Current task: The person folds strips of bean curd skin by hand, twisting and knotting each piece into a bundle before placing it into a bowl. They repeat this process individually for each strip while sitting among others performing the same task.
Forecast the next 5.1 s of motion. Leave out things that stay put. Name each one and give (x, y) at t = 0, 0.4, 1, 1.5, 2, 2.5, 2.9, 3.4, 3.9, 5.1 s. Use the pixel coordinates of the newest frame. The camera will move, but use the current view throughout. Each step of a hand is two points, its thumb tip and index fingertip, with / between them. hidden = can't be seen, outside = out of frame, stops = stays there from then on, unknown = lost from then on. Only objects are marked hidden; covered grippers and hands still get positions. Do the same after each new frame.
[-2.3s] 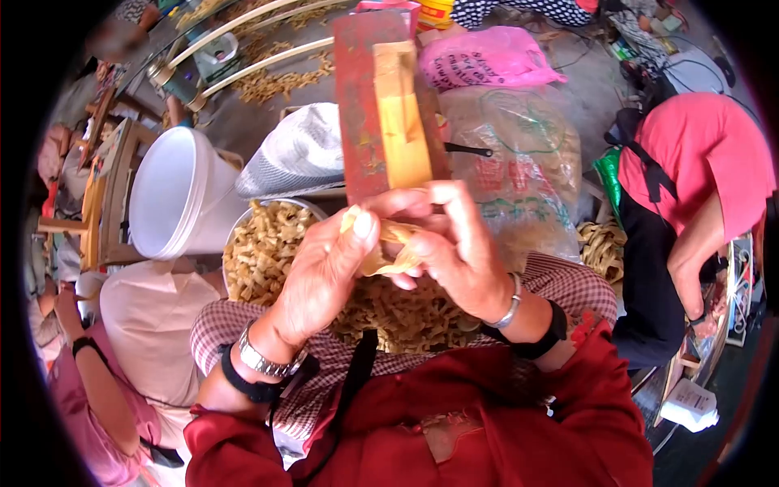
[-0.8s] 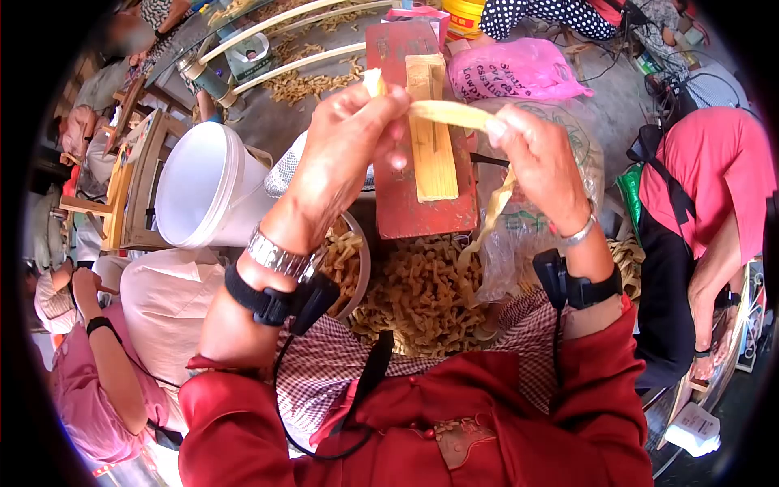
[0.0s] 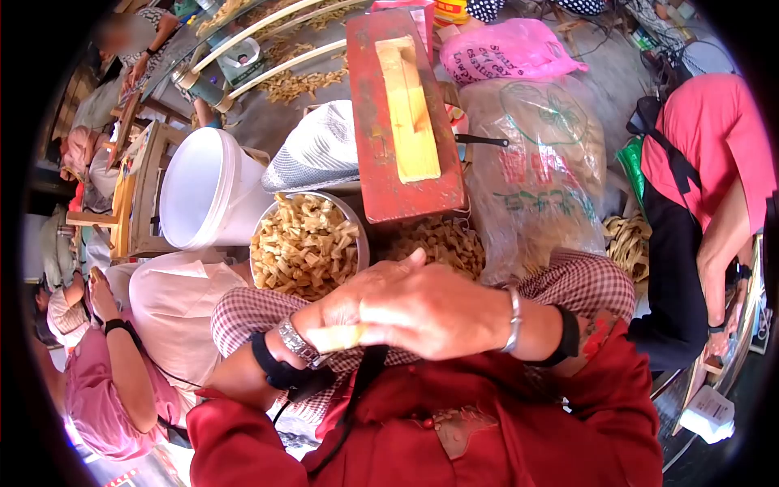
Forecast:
long yellow bean curd skin strip: (341, 335) (415, 241) (378, 250) (385, 241) (403, 227) (398, 220) (391, 222) (382, 213) (438, 89) (407, 262)
left hand: (415, 298)/(428, 281) (419, 248)/(432, 252) (372, 228)/(377, 207) (387, 211)/(403, 187) (315, 184)/(381, 205) (361, 190)/(396, 212) (307, 171)/(374, 207) (327, 187)/(332, 188) (370, 70)/(374, 76) (403, 264)/(410, 243)
right hand: (367, 340)/(373, 324) (426, 208)/(424, 211) (394, 229)/(385, 222) (396, 216)/(393, 213) (441, 215)/(454, 212) (426, 230)/(433, 225) (437, 229)/(447, 229) (427, 224)/(436, 241) (476, 91)/(481, 120) (376, 399)/(376, 383)

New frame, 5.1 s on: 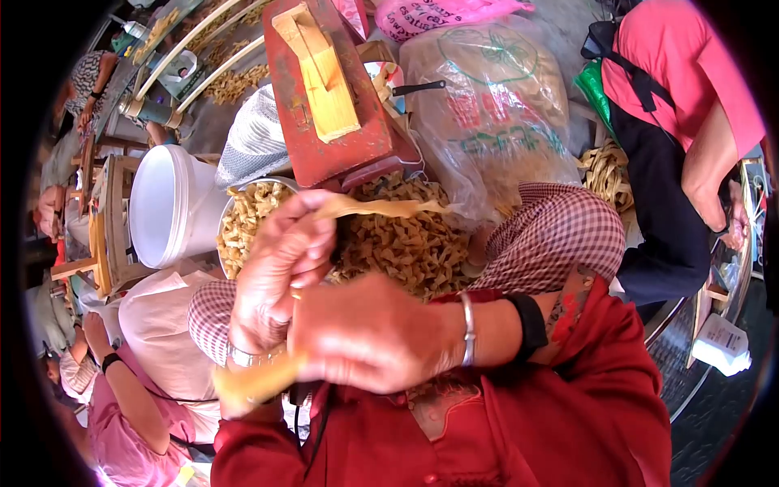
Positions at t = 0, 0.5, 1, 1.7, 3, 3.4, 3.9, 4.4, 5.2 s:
long yellow bean curd skin strip: (319, 219) (299, 231) (317, 275) (346, 256) (314, 285) (310, 267) (317, 274) (297, 262) (323, 78)
left hand: (322, 223)/(332, 201) (275, 242)/(282, 233) (298, 260)/(293, 245) (317, 238)/(337, 204) (232, 260)/(286, 270) (214, 248)/(267, 259) (291, 259)/(304, 256) (262, 246)/(268, 247) (288, 62)/(289, 74)
right hand: (307, 371)/(307, 354) (311, 226)/(342, 260) (316, 271)/(323, 247) (335, 222)/(323, 213) (373, 276)/(391, 279) (376, 274)/(378, 271) (336, 292)/(343, 279) (337, 268)/(371, 276) (352, 67)/(373, 75)

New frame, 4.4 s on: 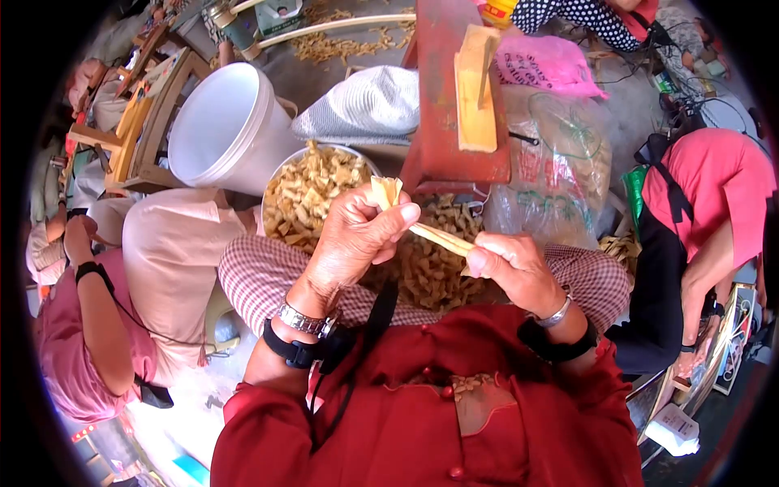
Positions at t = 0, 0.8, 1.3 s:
long yellow bean curd skin strip: (432, 235) (480, 97) (408, 248)
left hand: (410, 207)/(408, 210) (460, 67)/(454, 76) (444, 231)/(443, 238)
right hand: (472, 253)/(480, 270) (507, 102)/(513, 116) (439, 262)/(451, 256)

